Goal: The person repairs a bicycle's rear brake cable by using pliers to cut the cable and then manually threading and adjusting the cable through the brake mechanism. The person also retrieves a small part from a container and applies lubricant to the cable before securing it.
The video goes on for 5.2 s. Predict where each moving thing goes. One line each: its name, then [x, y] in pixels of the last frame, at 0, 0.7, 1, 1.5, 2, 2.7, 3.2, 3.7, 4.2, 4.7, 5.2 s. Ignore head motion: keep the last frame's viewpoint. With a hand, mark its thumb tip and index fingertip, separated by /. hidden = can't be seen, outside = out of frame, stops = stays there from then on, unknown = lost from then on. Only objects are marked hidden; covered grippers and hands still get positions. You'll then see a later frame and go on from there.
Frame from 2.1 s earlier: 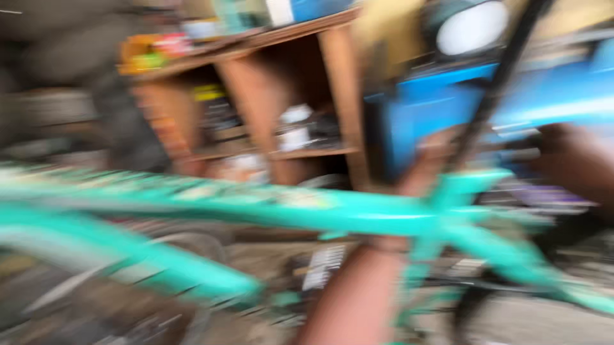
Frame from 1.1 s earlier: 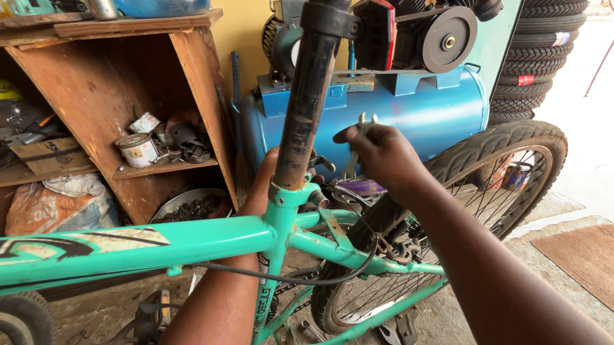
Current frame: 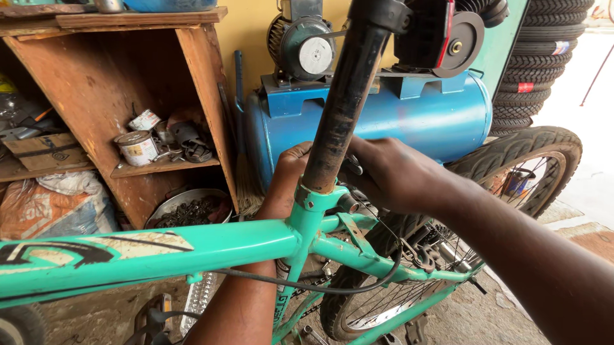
small silver open-ended wrench: hidden [374, 127] [385, 159] [381, 164] [379, 168] [374, 194] [371, 193] [375, 177] [379, 162] [372, 165] [366, 168]
left hand: [322, 150]/[331, 152] [319, 151]/[327, 150] [324, 152]/[331, 154] [321, 152]/[327, 153] [320, 160]/[326, 154] [321, 152]/[331, 157] [322, 152]/[330, 159] [319, 162]/[322, 164] [321, 154]/[328, 160] [320, 155]/[325, 164] [311, 164]/[321, 160]
right hand: [344, 176]/[328, 147] [371, 123]/[369, 98] [371, 162]/[364, 145] [354, 159]/[341, 134] [367, 142]/[382, 155] [374, 188]/[375, 174] [370, 184]/[354, 153] [354, 156]/[367, 168] [382, 144]/[383, 132] [367, 183]/[361, 164] [365, 134]/[363, 119]

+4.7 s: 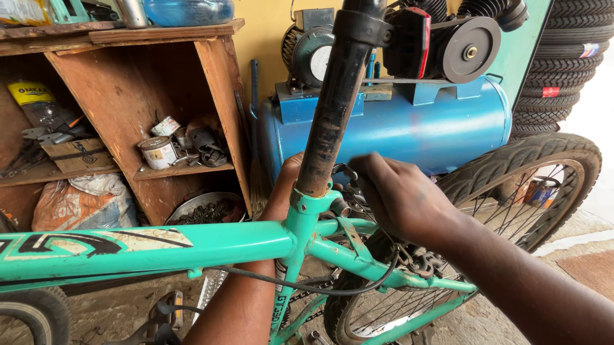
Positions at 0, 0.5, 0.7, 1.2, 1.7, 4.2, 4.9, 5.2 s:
small silver open-ended wrench: [366, 169] [362, 172] [414, 165] [567, 156] [540, 246] hidden hidden hidden
mint green bicycle: [291, 240] [291, 240] [291, 240] [291, 240] [291, 240] [291, 240] [230, 244] [241, 247]
left hand: [320, 159]/[324, 167] [312, 167]/[322, 164] [286, 207]/[294, 204] outside unknown
right hand: [360, 185]/[354, 168] [361, 140]/[361, 126] [440, 161]/[435, 145] [574, 173]/[547, 155] [546, 285]/[500, 266] unknown

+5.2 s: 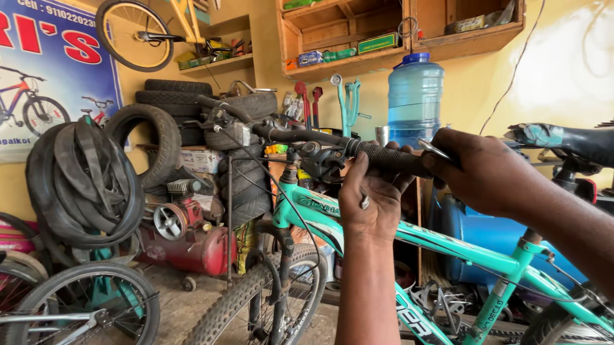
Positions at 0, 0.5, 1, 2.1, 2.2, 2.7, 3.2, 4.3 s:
small silver open-ended wrench: [436, 151] [440, 151] [436, 152] [548, 164] [556, 170] outside outside [605, 310]
mint green bicycle: [485, 259] [487, 261] [485, 261] [497, 272] [496, 270] [499, 280] stops
left hand: [356, 153]/[375, 144] [356, 149]/[380, 140] [348, 152]/[373, 145] [338, 168]/[386, 146] [343, 167]/[388, 150] [343, 195]/[376, 171] [542, 301]/[551, 312] [569, 311]/[579, 326]
right hand: [421, 158]/[435, 160] [425, 157]/[441, 162] [423, 161]/[436, 166] [539, 174]/[527, 174] [554, 183]/[548, 185] [613, 216]/[608, 222] outside [598, 313]/[591, 321]

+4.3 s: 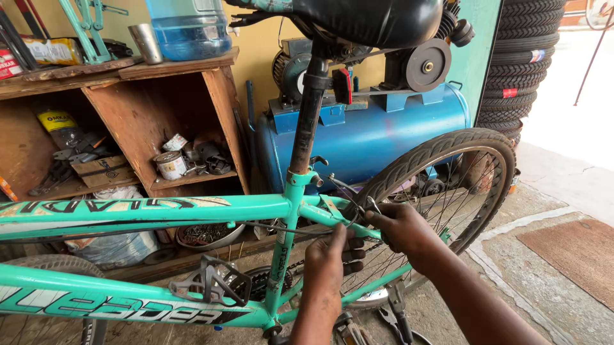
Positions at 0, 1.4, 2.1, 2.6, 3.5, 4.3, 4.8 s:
small silver open-ended wrench: [375, 208] [409, 231] [396, 231] [391, 238] [405, 231] [469, 156] [465, 167]
mint green bicycle: [286, 207] [286, 207] [286, 207] [286, 207] [286, 207] [290, 210] [307, 217]
left hand: [341, 226]/[352, 237] [367, 234]/[376, 232] [383, 219]/[388, 211] [377, 220]/[388, 213] [366, 228]/[375, 221] [320, 145]/[301, 138] [315, 143]/[309, 139]
right hand: [369, 215]/[366, 223] [410, 237]/[408, 229] [398, 235]/[396, 237] [394, 235]/[390, 234] [405, 234]/[400, 236] [464, 156]/[462, 150] [457, 165]/[451, 165]

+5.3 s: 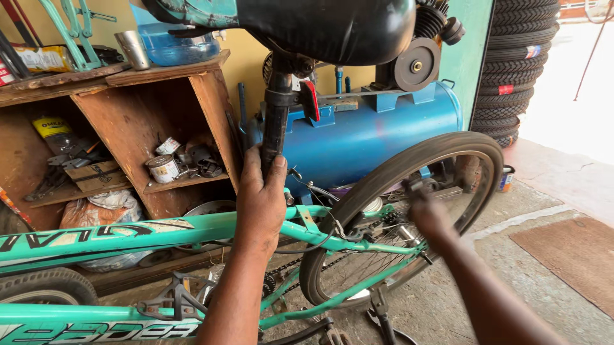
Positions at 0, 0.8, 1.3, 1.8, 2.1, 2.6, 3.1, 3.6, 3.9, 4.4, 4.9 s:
small silver open-ended wrench: [402, 132] outside outside outside outside outside [412, 207] [376, 252] [371, 252] [368, 242] [371, 245]
mint green bicycle: [286, 226] [225, 241] [234, 207] [73, 285] [54, 305] [116, 297] [261, 230] stops
left hand: [282, 157]/[278, 148] [283, 181]/[263, 156] unknown
right hand: [412, 198]/[408, 199] outside outside outside outside [254, 11]/[281, 15] [413, 217]/[410, 213] [378, 256]/[376, 252] [374, 256]/[373, 250] [371, 249]/[371, 244] [368, 256]/[375, 249]

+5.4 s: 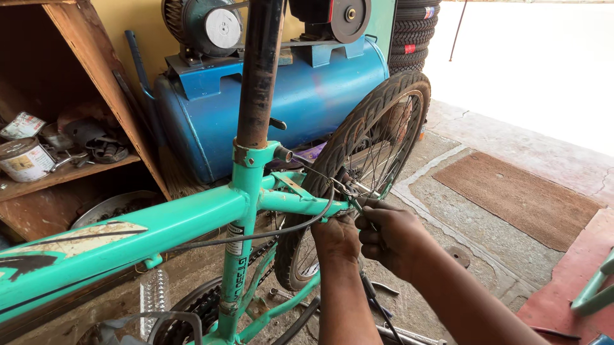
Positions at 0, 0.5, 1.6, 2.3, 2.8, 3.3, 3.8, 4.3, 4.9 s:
small silver open-ended wrench: [363, 211] [373, 211] [371, 192] stops
left hand: [324, 194]/[329, 183] [327, 192]/[335, 180] [329, 196]/[338, 185] [328, 196]/[334, 187] [318, 203]/[328, 199] [319, 201]/[331, 195] [316, 199]/[325, 196] stops
right hand: [367, 210]/[358, 203] [369, 199]/[361, 205] [353, 196]/[353, 199] [365, 197]/[364, 202] [355, 198]/[352, 200] [356, 195]/[354, 196] [360, 195]/[355, 197] [357, 197]/[353, 197] [356, 197]/[353, 199]

